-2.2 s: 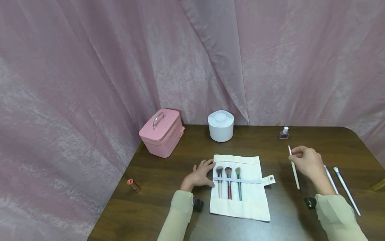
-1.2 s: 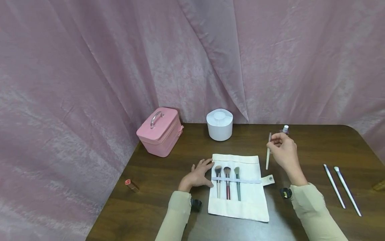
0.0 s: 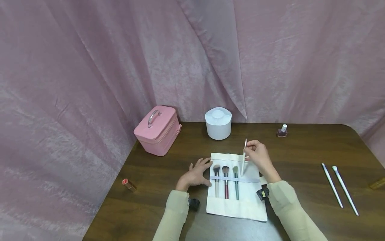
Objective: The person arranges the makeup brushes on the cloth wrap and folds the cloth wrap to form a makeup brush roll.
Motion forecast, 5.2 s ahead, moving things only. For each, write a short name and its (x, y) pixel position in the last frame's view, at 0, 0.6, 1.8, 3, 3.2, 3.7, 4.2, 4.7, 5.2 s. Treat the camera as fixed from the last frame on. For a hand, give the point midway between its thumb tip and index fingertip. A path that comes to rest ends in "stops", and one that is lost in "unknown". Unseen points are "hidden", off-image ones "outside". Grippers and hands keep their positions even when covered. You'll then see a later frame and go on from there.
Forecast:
thin cream-handled makeup brush: (244, 158) (243, 162) (243, 170) (243, 179) (243, 181) (243, 183) stops
right hand: (243, 147) (242, 152) (240, 160) (240, 169) (240, 169) (242, 171) (241, 175) (244, 169) (266, 156)

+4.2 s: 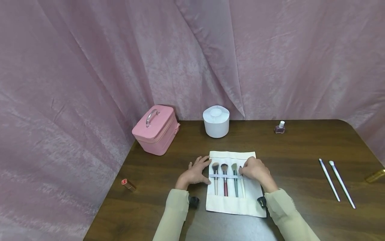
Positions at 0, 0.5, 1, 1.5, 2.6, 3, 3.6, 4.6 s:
slim lavender makeup brush with small tip: (329, 179) (329, 179) (329, 179) hidden hidden hidden (306, 172) (282, 157)
right hand: (240, 172) (243, 167) (264, 153) (296, 153) unknown

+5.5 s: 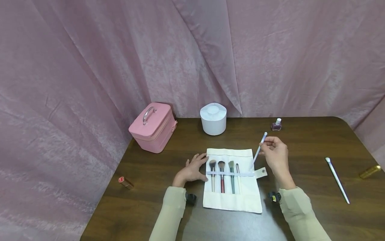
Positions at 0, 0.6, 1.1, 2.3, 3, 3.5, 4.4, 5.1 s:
slim lavender makeup brush with small tip: (258, 151) (250, 154) (248, 156) (245, 171) (246, 177) (245, 178) (246, 181) (246, 182)
right hand: (260, 142) (250, 146) (248, 148) (242, 158) (242, 164) (243, 164) (242, 168) (244, 172)

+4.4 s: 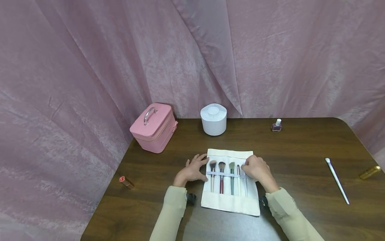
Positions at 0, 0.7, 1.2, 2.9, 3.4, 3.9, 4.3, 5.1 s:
lavender makeup brush with fluffy white tip: (337, 181) (337, 181) (337, 181) hidden (325, 166) (320, 165) (311, 169) (281, 155)
right hand: (242, 168) (244, 172) (249, 159) unknown

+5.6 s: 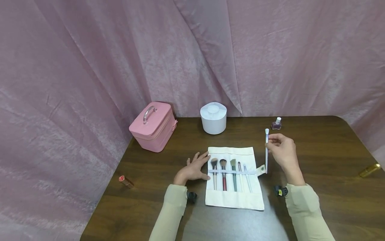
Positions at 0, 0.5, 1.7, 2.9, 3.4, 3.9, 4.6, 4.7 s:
lavender makeup brush with fluffy white tip: (266, 151) (263, 146) (253, 152) (252, 162) (253, 165) (252, 173) stops
right hand: (266, 140) (260, 137) (251, 144) (248, 153) (248, 154) (247, 159) (250, 167) (250, 168)

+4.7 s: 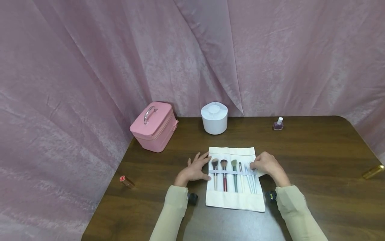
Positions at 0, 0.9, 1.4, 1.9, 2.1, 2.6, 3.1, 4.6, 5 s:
thin cream-handled makeup brush: (242, 178) (242, 178) (242, 178) (242, 178) (242, 178) (242, 178) (242, 178) (231, 171) (228, 172)
slim lavender makeup brush with small tip: (248, 179) (248, 179) (248, 179) (248, 179) (248, 179) (248, 179) (248, 179) (238, 163) (235, 161)
lavender makeup brush with fluffy white tip: (253, 177) (254, 179) (254, 178) (254, 178) (254, 178) (254, 178) (254, 178) (237, 161) (231, 161)
right hand: (251, 169) (250, 169) (246, 158) (233, 162) (226, 173) (215, 205) (217, 211) (241, 205) (251, 200)

